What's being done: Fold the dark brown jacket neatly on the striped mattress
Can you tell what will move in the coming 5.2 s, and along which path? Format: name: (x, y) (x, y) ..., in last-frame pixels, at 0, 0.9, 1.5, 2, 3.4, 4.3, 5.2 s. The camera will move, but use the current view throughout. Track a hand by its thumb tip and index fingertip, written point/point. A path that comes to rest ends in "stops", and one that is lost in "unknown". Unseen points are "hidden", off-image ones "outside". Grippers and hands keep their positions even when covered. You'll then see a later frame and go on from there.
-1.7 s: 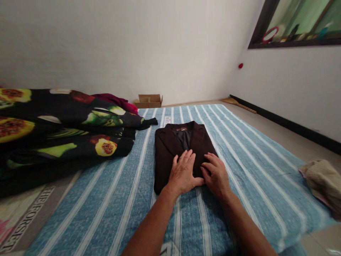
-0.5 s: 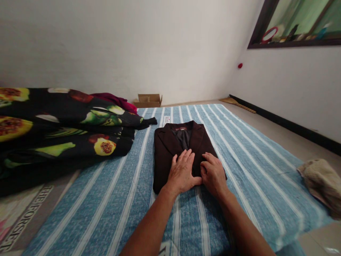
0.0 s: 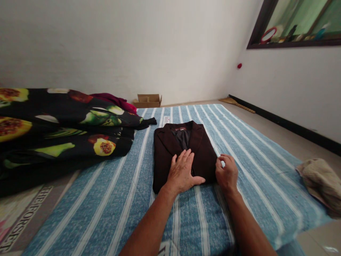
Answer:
left hand: (203, 181)/(195, 154) (195, 162)/(195, 155) (188, 164)/(194, 153) (188, 164)/(194, 157) unknown
right hand: (219, 160)/(216, 160) (201, 167)/(198, 160) (198, 170)/(198, 160) (195, 173)/(198, 161) stops

